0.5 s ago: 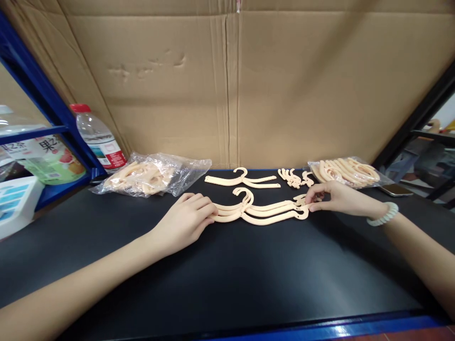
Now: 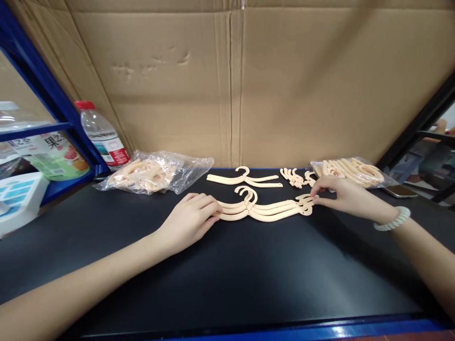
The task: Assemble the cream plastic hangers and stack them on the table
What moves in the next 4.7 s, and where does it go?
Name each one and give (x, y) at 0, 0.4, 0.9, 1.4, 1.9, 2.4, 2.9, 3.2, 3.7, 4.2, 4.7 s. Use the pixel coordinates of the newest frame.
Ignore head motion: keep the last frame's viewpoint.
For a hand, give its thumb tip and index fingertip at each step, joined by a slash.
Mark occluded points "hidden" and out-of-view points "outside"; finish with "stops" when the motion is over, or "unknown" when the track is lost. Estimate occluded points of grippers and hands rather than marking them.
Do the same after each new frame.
left hand: (218, 215)/(219, 217) (216, 215)/(216, 217) (213, 211)/(222, 206) (217, 217)/(227, 201) (221, 226)/(227, 200) (221, 227)/(225, 200) (221, 227)/(225, 199) (222, 228)/(221, 200) (232, 253)/(249, 241) stops
right hand: (309, 198)/(312, 199) (282, 223)/(271, 202) (286, 211)/(275, 204) (288, 206)/(275, 200) (287, 206)/(275, 200) (286, 206)/(274, 199) (286, 207)/(273, 200) (284, 207)/(272, 201) (279, 236)/(271, 237) (282, 227)/(273, 227) (282, 227)/(272, 227)

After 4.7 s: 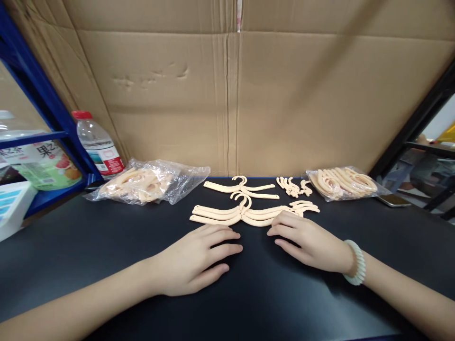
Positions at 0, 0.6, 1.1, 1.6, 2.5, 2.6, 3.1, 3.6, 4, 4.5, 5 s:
cream plastic hanger: (243, 191) (243, 191) (243, 191) (243, 191) (243, 191) (243, 191) (243, 191) (243, 191) (243, 191) (243, 176) (246, 200)
left hand: (226, 267)/(245, 253) (225, 263)/(243, 256) (226, 261)/(243, 258) (225, 262)/(242, 259) (224, 253)/(239, 253) (221, 240)/(236, 239) (218, 197)/(224, 189) (222, 190)/(225, 190) (226, 189)/(227, 191) (225, 181)/(226, 183) (224, 220)/(232, 216)
right hand: (279, 240)/(269, 239) (279, 243)/(269, 245) (279, 243)/(269, 246) (280, 244)/(269, 247) (278, 243)/(269, 247) (278, 239)/(268, 243) (294, 194)/(287, 190) (291, 192)/(293, 198) (296, 182)/(289, 184) (312, 173)/(314, 171) (298, 198)/(298, 193)

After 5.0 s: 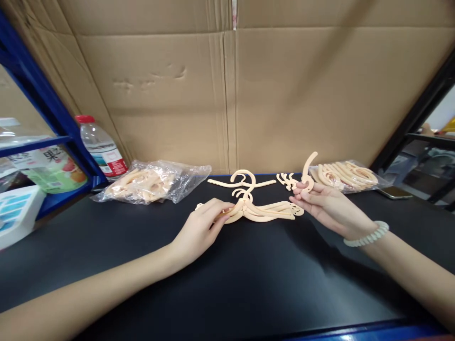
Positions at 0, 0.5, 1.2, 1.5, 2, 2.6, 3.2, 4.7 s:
cream plastic hanger: (247, 196) (243, 199) (242, 202) (242, 205) (243, 201) (234, 191) (246, 214) (244, 213)
small cream hanger clip: (307, 177) (302, 180) (301, 190) (298, 194) (301, 196) (303, 189) (311, 195) (311, 204)
left hand: (226, 216)/(234, 212) (225, 215)/(232, 210) (224, 215)/(230, 210) (224, 217)/(231, 211) (225, 218)/(233, 212) (221, 214)/(226, 208) (221, 230)/(229, 229) (223, 230)/(233, 224)
right hand: (298, 193)/(298, 188) (297, 196)/(296, 196) (292, 200)/(297, 208) (292, 206)/(297, 211) (290, 208)/(298, 210) (295, 191)/(290, 196) (306, 193)/(308, 196) (285, 216)/(271, 201)

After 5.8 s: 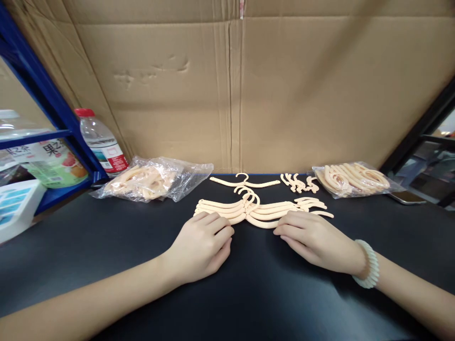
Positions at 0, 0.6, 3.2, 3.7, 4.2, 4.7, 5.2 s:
cream plastic hanger: (244, 183) (244, 183) (244, 183) (245, 180) (261, 163) (258, 177) (250, 186)
small cream hanger clip: (318, 213) hidden (304, 212) stops
right hand: (286, 235)/(275, 238) (285, 234)/(277, 238) (273, 185)/(267, 182) (266, 183)/(265, 185) (285, 173)/(284, 176) (287, 195)/(284, 194) (284, 200)/(281, 199)

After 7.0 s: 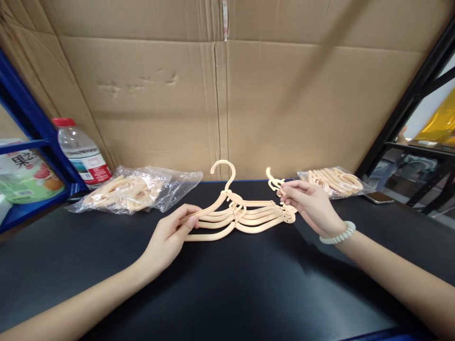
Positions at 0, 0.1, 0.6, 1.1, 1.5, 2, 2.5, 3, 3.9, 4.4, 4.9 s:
cream plastic hanger: (226, 193) (226, 194) (227, 194) (231, 198) (232, 198) (233, 198) (233, 198) (233, 206) (233, 204) (223, 196) (230, 222)
small cream hanger clip: (274, 183) (277, 180) (285, 186) (280, 194) (278, 197) (280, 196) (280, 196) (279, 198) (283, 194) (291, 184) (297, 200)
left hand: (200, 216)/(203, 216) (200, 216)/(203, 216) (200, 217)/(203, 217) (200, 219)/(205, 218) (200, 218)/(205, 217) (200, 220)/(205, 218) (200, 219)/(205, 218) (199, 220)/(204, 219) (198, 220)/(203, 221) (197, 222)/(194, 223) (182, 237)/(190, 244)
right hand: (284, 187)/(284, 189) (280, 192)/(283, 191) (277, 198)/(280, 199) (276, 205)/(281, 207) (273, 205)/(281, 207) (272, 203)/(281, 206) (274, 205)/(282, 208) (274, 207)/(283, 210) (271, 209)/(284, 209) (282, 190)/(279, 190) (297, 194)/(293, 195)

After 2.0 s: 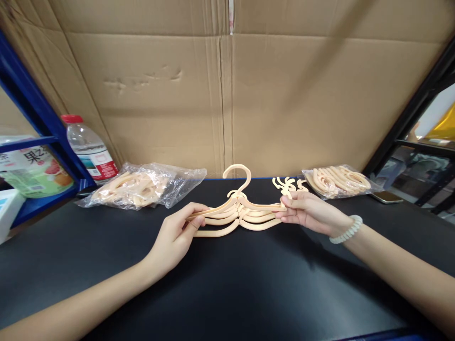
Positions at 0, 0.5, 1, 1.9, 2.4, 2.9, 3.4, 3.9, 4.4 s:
cream plastic hanger: (238, 195) (238, 195) (238, 203) (238, 201) (228, 193) (235, 219) (238, 230) (235, 231) (240, 221)
small cream hanger clip: (287, 193) (286, 194) (285, 196) (290, 192) (298, 182) (303, 197) (302, 221) (304, 217) (304, 217)
left hand: (205, 216)/(209, 215) (205, 215)/(209, 214) (204, 216)/(208, 215) (203, 216)/(208, 218) (203, 218)/(199, 219) (188, 232)/(195, 240) (194, 237)/(201, 243) (227, 261)/(232, 224) (234, 248)/(239, 217)
right hand: (277, 201)/(286, 204) (279, 203)/(287, 206) (279, 205)/(288, 208) (276, 206)/(289, 207) (287, 187)/(285, 187) (303, 192)/(299, 193) (303, 215)/(305, 217) (258, 237)/(254, 210) (277, 183)/(284, 183)

